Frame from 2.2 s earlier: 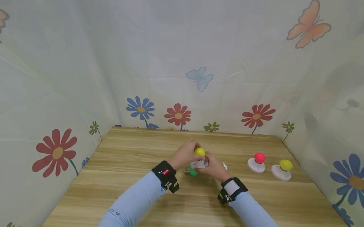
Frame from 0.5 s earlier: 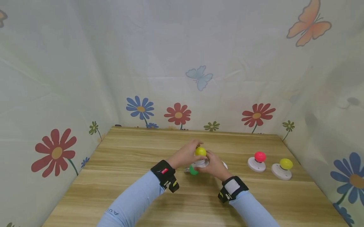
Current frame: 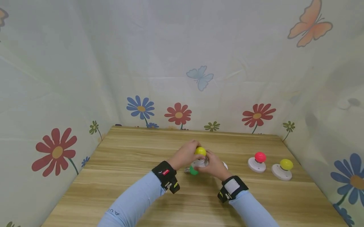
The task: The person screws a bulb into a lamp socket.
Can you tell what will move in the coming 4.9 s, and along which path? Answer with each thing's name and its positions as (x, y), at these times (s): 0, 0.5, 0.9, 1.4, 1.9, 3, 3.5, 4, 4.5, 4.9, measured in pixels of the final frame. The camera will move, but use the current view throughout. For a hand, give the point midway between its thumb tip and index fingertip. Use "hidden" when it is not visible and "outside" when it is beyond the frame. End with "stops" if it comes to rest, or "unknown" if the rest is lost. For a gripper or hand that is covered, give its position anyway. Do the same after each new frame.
yellow light bulb: (201, 152) (202, 152) (202, 153) (203, 152) (230, 142) (241, 155) stops
white lamp socket: (201, 162) (201, 162) (201, 162) (202, 161) (226, 148) (237, 161) (237, 162) stops
left hand: (205, 152) (203, 146) (181, 148) (167, 159) (168, 160) (170, 160) stops
right hand: (198, 159) (199, 158) (200, 159) (201, 158) (225, 145) (238, 160) (238, 160) (240, 143) (227, 167) (222, 162)

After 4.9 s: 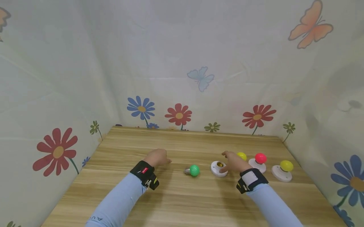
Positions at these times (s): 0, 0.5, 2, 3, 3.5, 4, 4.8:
green light bulb: (193, 170) (193, 170) (193, 170) (193, 170) (195, 172) (186, 165) (196, 147)
white lamp socket: (219, 168) (217, 168) (208, 151) (198, 152) (197, 151) (197, 152) (196, 156)
left hand: (171, 161) (172, 162) (173, 163) (186, 162) (198, 170) (192, 164) (201, 145)
right hand: (222, 162) (217, 167) (206, 151) (197, 151) (196, 150) (197, 150) (194, 153)

